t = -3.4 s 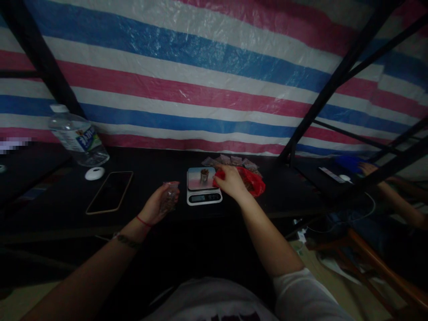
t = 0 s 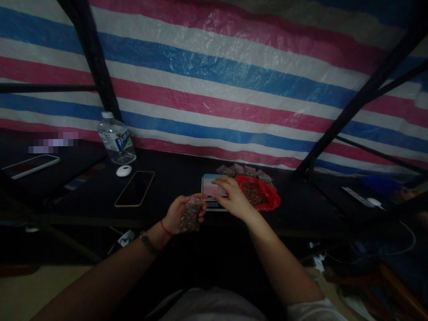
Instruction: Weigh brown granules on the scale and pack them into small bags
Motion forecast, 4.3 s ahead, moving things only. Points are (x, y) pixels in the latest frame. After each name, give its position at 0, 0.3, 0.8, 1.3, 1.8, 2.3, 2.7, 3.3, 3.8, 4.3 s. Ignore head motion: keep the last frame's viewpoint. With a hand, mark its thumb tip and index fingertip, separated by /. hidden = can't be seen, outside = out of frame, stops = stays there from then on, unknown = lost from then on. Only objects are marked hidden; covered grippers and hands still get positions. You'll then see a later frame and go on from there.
small zip bag of brown granules: (191, 214) (206, 222) (212, 211) (215, 212) (218, 206) (212, 211) (210, 214) (214, 213) (227, 202) (297, 183)
left hand: (191, 199)/(205, 199) (201, 206)/(213, 211) (212, 215)/(212, 211) (206, 202)/(205, 201) (206, 200)/(204, 200) (205, 201)/(203, 201) (207, 206)/(206, 204) (205, 203)/(205, 203) (204, 200)/(201, 196) (207, 201)/(205, 197)
right hand: (213, 197)/(211, 185) (210, 210)/(210, 211) (213, 204)/(213, 205) (215, 201)/(214, 203) (218, 195)/(217, 197) (214, 200)/(213, 202) (210, 205)/(209, 205) (212, 204)/(213, 205) (216, 204)/(216, 195) (296, 180)/(295, 181)

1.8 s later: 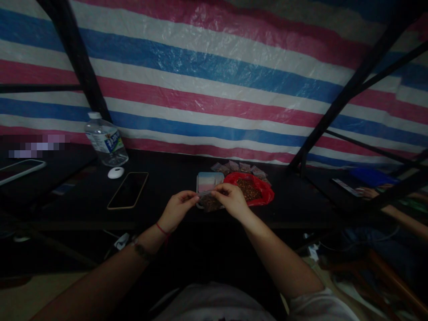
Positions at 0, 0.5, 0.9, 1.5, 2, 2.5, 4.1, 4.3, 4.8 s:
small zip bag of brown granules: (209, 202) (204, 206) (202, 209) (205, 208) (217, 197) (289, 177) hidden hidden (285, 190)
left hand: (201, 198)/(199, 198) (199, 199)/(197, 199) (201, 203)/(201, 201) (199, 200)/(199, 201) (198, 198)/(196, 194) (202, 199)/(200, 195) (209, 214)/(210, 214) (209, 213)/(209, 214) (197, 194)/(196, 187)
right hand: (212, 192)/(211, 194) (208, 197)/(208, 199) (204, 202)/(203, 203) (207, 201)/(208, 202) (210, 200)/(210, 192) (289, 174)/(288, 175) (242, 175)/(240, 176) (245, 171)/(245, 172) (206, 194)/(206, 190)

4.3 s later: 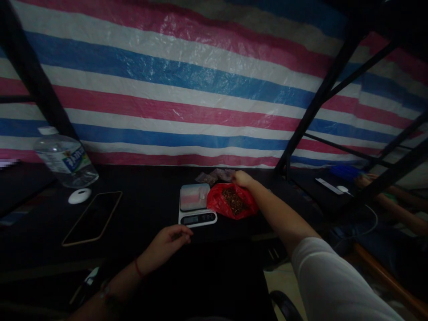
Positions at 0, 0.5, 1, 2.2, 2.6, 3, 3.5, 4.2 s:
small clear zip bag: hidden (184, 211) (188, 206) (200, 208) (175, 233) (180, 232) stops
empty clear zip bag: hidden (172, 207) (157, 205) (151, 210) stops
left hand: (191, 236)/(192, 236) (174, 217)/(174, 206) (154, 203)/(155, 198) (159, 213)/(166, 202) (178, 239)/(183, 210) (186, 247)/(184, 213) (189, 247)/(186, 217) (184, 242)/(186, 222)
right hand: (231, 180)/(232, 180) (185, 215)/(186, 209) (190, 209)/(188, 208) (181, 226)/(183, 223) (173, 238)/(176, 238) (180, 232)/(185, 236) (180, 232)/(183, 237) (188, 230)/(187, 226)

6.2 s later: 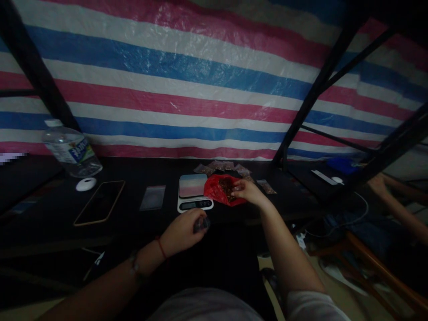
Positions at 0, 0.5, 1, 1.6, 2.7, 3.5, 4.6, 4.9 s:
small clear zip bag: (201, 224) (221, 216) (215, 196) (216, 186) hidden hidden hidden hidden
red plastic bag of granules: (225, 189) (227, 187) (226, 178) (228, 185) (234, 181) (234, 181) (239, 181) (234, 179)
left hand: (202, 229)/(206, 223) (222, 223)/(230, 207) (227, 188)/(228, 185) (220, 192)/(223, 184) (225, 179)/(230, 175) (222, 182)/(226, 181) unknown
right hand: (233, 195)/(234, 187) (228, 195)/(227, 191) (235, 171)/(235, 169) (232, 191)/(231, 186) (229, 185)/(227, 180) (231, 183)/(226, 180) (236, 182)/(235, 175) (238, 183)/(237, 174)

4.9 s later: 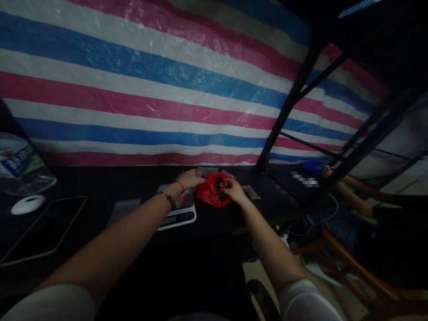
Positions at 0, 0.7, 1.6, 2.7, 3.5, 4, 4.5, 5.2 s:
small clear measuring cup: (224, 185) (219, 184) (174, 199) (174, 199) (174, 199) (174, 199) (174, 199) (176, 196)
small clear zip bag: hidden (147, 202) (151, 228) (121, 215) (140, 231) (139, 221) stops
red plastic bag of granules: (217, 189) (212, 192) (212, 192) (212, 192) (212, 192) (208, 191) (212, 190) (207, 190)
empty clear zip bag: hidden hidden hidden (183, 188) (192, 176) (192, 176) (192, 176) hidden
left hand: (207, 182)/(206, 180) (154, 206)/(146, 188) (158, 232)/(154, 205) (126, 209)/(127, 200) (152, 237)/(152, 216) (151, 229)/(143, 206) (149, 227)/(144, 211) (153, 226)/(148, 208)
right hand: (222, 190)/(221, 182) (216, 188)/(218, 178) (160, 226)/(155, 228) (187, 198)/(188, 184) (184, 202)/(180, 208) (203, 192)/(198, 194) (225, 187)/(219, 185) (178, 199)/(181, 190)

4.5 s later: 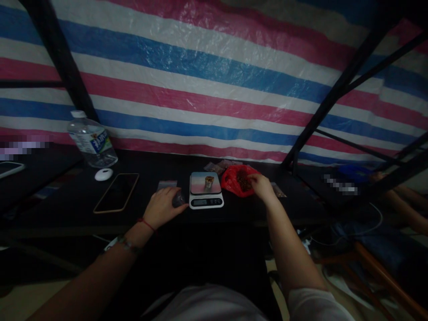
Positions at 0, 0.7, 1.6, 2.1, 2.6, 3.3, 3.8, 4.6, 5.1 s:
small clear measuring cup: (209, 183) (209, 181) (198, 198) (196, 196) (214, 190) (243, 182) (235, 176) (234, 172) (247, 176)
small clear zip bag: (179, 199) (181, 198) (186, 202) stops
left hand: (187, 204)/(182, 190) (190, 203)/(186, 189) (196, 208)/(191, 192) (195, 206)/(191, 193) (197, 209)/(195, 196) (194, 205)/(193, 195) (194, 204)/(192, 195) (195, 208)/(196, 197) (195, 207)/(196, 197)
right hand: (252, 179)/(246, 177) (209, 184)/(210, 178) (196, 205)/(193, 194) (199, 202)/(193, 186) (216, 198)/(208, 184) (242, 187)/(239, 182) (234, 180)/(232, 175) (232, 178)/(229, 171) (249, 181)/(246, 175)

